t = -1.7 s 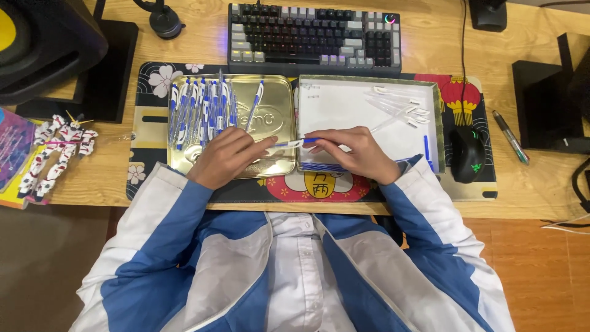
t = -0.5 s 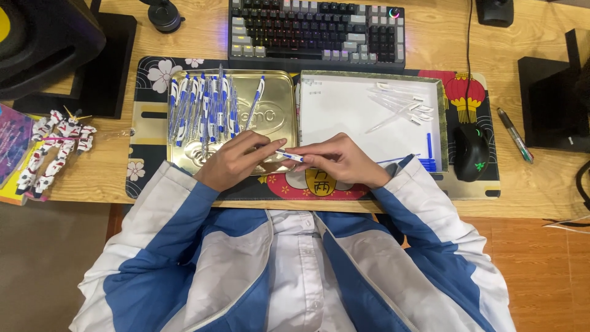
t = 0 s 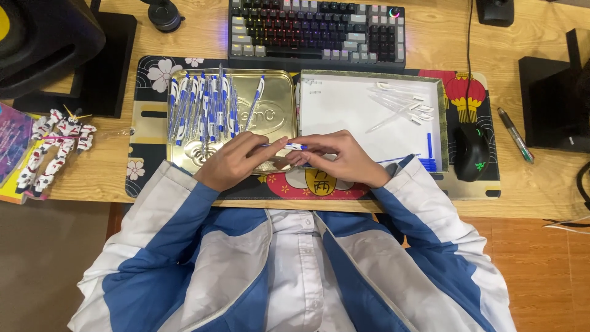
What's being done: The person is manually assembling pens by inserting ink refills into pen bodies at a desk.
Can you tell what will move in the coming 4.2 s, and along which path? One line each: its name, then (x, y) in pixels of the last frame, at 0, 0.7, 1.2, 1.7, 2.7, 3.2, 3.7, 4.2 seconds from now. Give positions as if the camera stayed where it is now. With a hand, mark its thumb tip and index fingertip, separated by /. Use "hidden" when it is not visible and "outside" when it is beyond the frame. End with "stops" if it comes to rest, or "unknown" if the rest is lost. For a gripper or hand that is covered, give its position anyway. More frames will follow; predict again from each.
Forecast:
assembled blue and white pen: (275, 147) (255, 109) (216, 113) hidden hidden hidden hidden hidden
left hand: (268, 150)/(288, 142) (247, 123)/(252, 111) (220, 108)/(211, 93) (229, 117)/(221, 97) (233, 117)/(234, 105) stops
right hand: (304, 156)/(287, 142) (318, 134)/(305, 118) (313, 133)/(301, 129) (340, 112)/(337, 108) (335, 133)/(331, 122) (332, 134)/(329, 124) (376, 107)/(378, 94) (385, 109)/(385, 98)

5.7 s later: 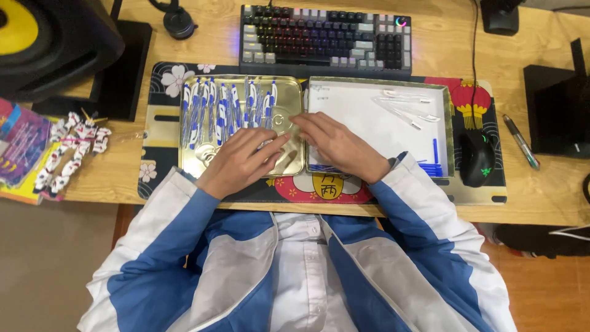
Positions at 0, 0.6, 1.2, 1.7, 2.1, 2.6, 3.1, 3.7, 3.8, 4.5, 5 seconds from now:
clear pen barrel with white clip: (291, 135) (301, 140) (298, 128) (302, 101) (303, 111) (299, 118) (301, 119) (299, 119) stops
left hand: (277, 153)/(289, 137) (300, 160)/(309, 142) (277, 133)/(283, 124) (274, 123)/(277, 115) (274, 127)/(278, 119) (272, 130)/(277, 123) (272, 131)/(277, 124) (271, 132)/(276, 126) stops
right hand: (299, 135)/(286, 119) (299, 128)/(295, 118) (307, 137)/(302, 105) (327, 118)/(319, 108) (313, 135)/(312, 129) (312, 147)/(310, 136) (311, 145)/(311, 137) (330, 126)/(329, 122) (331, 123)/(332, 120) (326, 134)/(321, 128) (330, 121)/(325, 114)

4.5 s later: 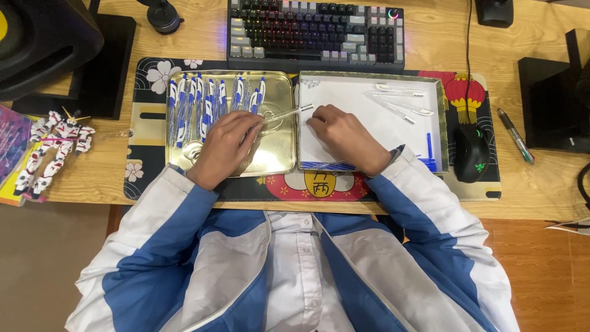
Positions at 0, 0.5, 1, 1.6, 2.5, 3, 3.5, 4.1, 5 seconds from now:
clear pen barrel with white clip: (285, 114) (286, 115) (286, 114) (287, 114) (285, 125) (293, 132) stops
left hand: (256, 129)/(262, 122) (256, 130)/(263, 123) (257, 129)/(262, 122) (256, 130)/(263, 121) (262, 135)/(272, 126) (263, 136)/(271, 127) (263, 136)/(271, 127) (265, 141)/(270, 131) (266, 141)/(271, 131)
right hand: (317, 130)/(311, 124) (320, 117)/(315, 109) (321, 103)/(321, 98) (318, 104)/(317, 99) (324, 161)/(319, 149) (321, 165)/(320, 159) (379, 121)/(376, 110) (421, 170)/(416, 161) (416, 171)/(416, 164)

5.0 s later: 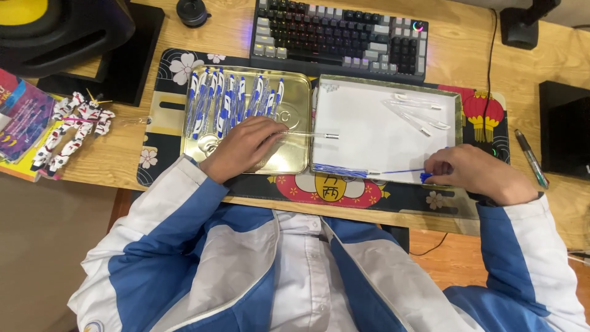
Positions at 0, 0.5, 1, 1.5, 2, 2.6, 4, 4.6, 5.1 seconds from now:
clear pen barrel with white clip: (355, 172) (355, 172) (355, 172) (355, 172) (352, 170) (348, 168) (421, 109) stops
right hand: (428, 184)/(428, 178) (421, 134)/(426, 118) (399, 171)/(399, 163) (367, 158)/(363, 146) (338, 167)/(338, 163) (347, 171)/(343, 166) (350, 155)/(346, 146) (335, 170)/(335, 165) (339, 163)/(346, 157)

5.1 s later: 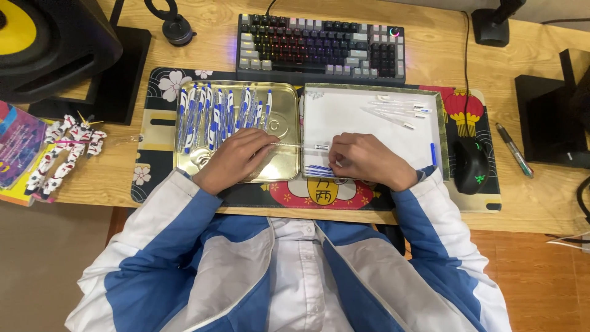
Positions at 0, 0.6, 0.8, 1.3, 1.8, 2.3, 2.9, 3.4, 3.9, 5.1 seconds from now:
clear pen barrel with white clip: (301, 146) (303, 146) (303, 146) (303, 140) (298, 131) (300, 134) (301, 136) (299, 136) (302, 138) (294, 141)
blue ink refill: hidden hidden hidden (340, 172) (375, 125) (367, 132) (360, 137) (374, 131) (372, 131) (292, 143)
left hand: (272, 149)/(279, 141) (273, 148)/(282, 143) (274, 148)/(282, 143) (270, 145)/(281, 141) (265, 139)/(276, 134) (266, 139)/(277, 134) (266, 141)/(277, 136) (263, 140)/(278, 135) (265, 141)/(279, 137) (273, 158)/(279, 148)
right hand: (330, 166)/(336, 160) (330, 174)/(334, 168) (330, 174)/(332, 169) (337, 174)/(332, 168) (364, 123)/(366, 122) (358, 130)/(357, 130) (352, 135)/(348, 138) (371, 124)/(359, 130) (370, 123)/(358, 129) (392, 167)/(386, 158)

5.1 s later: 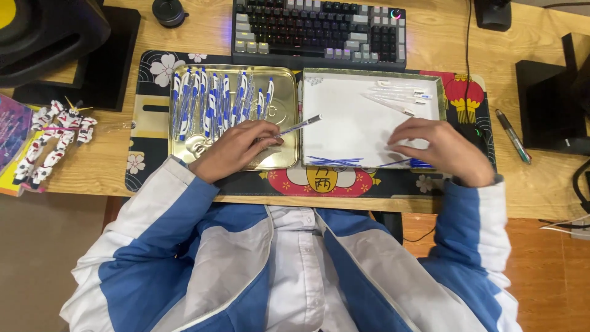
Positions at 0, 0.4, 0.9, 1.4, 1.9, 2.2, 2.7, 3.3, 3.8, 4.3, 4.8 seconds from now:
clear pen barrel with white clip: (294, 127) (299, 127) (300, 127) (301, 128) (304, 131) stops
blue ink refill: (396, 162) (403, 159) (403, 142) hidden hidden hidden hidden hidden hidden hidden hidden
small blue pen plunger: hidden hidden (418, 139) (361, 116) (354, 120) (341, 119) (340, 129) (342, 133) (344, 127) stops
right hand: (394, 153)/(388, 144) (422, 159)/(416, 154) (416, 147)/(413, 140) (355, 126)/(356, 107) (347, 126)/(339, 127) (341, 128)/(332, 110) (340, 129)/(328, 125) (337, 135)/(329, 132) (341, 127)/(335, 124) stops

